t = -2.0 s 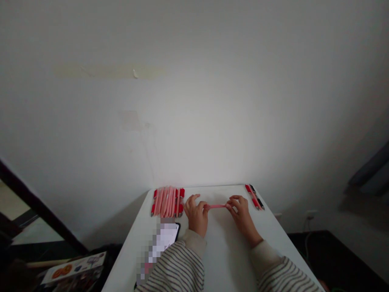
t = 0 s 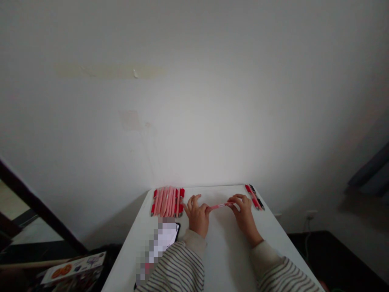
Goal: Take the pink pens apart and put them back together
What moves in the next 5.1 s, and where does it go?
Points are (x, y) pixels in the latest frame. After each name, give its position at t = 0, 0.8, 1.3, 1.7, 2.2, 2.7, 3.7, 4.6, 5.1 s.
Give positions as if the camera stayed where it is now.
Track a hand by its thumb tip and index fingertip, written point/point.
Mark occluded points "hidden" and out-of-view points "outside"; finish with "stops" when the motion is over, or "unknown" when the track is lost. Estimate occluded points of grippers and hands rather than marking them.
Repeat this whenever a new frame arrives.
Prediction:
pink pen: (220, 206) (219, 205) (224, 205) (231, 205) (240, 207) stops
left hand: (209, 207)/(210, 210) (207, 205)/(208, 206) (214, 209)/(214, 210) (217, 213)/(215, 206) (225, 225)/(217, 209) unknown
right hand: (228, 203)/(228, 202) (228, 203)/(229, 204) (235, 199)/(232, 200) (245, 197)/(238, 195) (250, 195)/(246, 193) (254, 195)/(250, 202) (255, 195)/(249, 202) (253, 196)/(250, 203) (255, 194)/(248, 199)

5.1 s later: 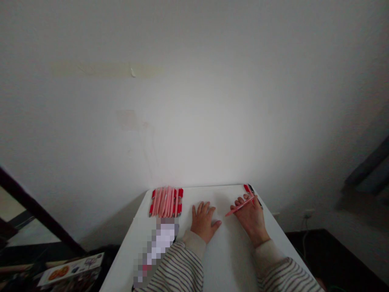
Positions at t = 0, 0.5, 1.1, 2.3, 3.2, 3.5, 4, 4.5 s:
pink pen: (240, 206) (238, 205) (218, 211) (220, 209) (242, 199) (248, 196) stops
left hand: (220, 223)/(216, 209) (216, 215)/(214, 206) (214, 210)/(214, 208) (207, 205)/(209, 204) (232, 192)/(230, 186) (240, 190)/(239, 184) (243, 191)/(243, 186) (243, 191)/(243, 186)
right hand: (254, 193)/(247, 198) (235, 198)/(235, 191) (220, 215)/(216, 210) (232, 214)/(228, 212) (251, 206)/(248, 204) (255, 202)/(253, 199) (253, 198)/(252, 199) (253, 198)/(252, 198)

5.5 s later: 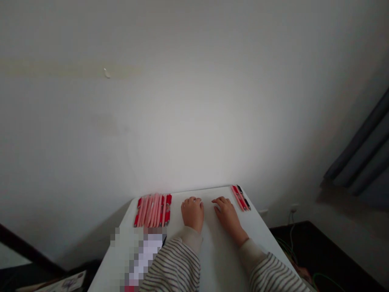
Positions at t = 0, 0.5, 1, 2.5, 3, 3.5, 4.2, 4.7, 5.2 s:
red pen with clear barrel: (168, 209) (168, 209) (168, 210) (205, 208) stops
left hand: (201, 203)/(201, 201) (171, 213)/(171, 209) (165, 219)/(164, 217) (198, 213)/(198, 209) (197, 210)/(197, 210) (196, 211)/(197, 212) (196, 211)/(197, 205) (196, 210)/(197, 209) (196, 209)/(197, 209)
right hand: (217, 206)/(212, 202) (190, 209)/(184, 206) (172, 208)/(165, 205) (213, 207)/(211, 205) (213, 209)/(211, 208) (213, 209)/(211, 207) (215, 207)/(213, 205) stops

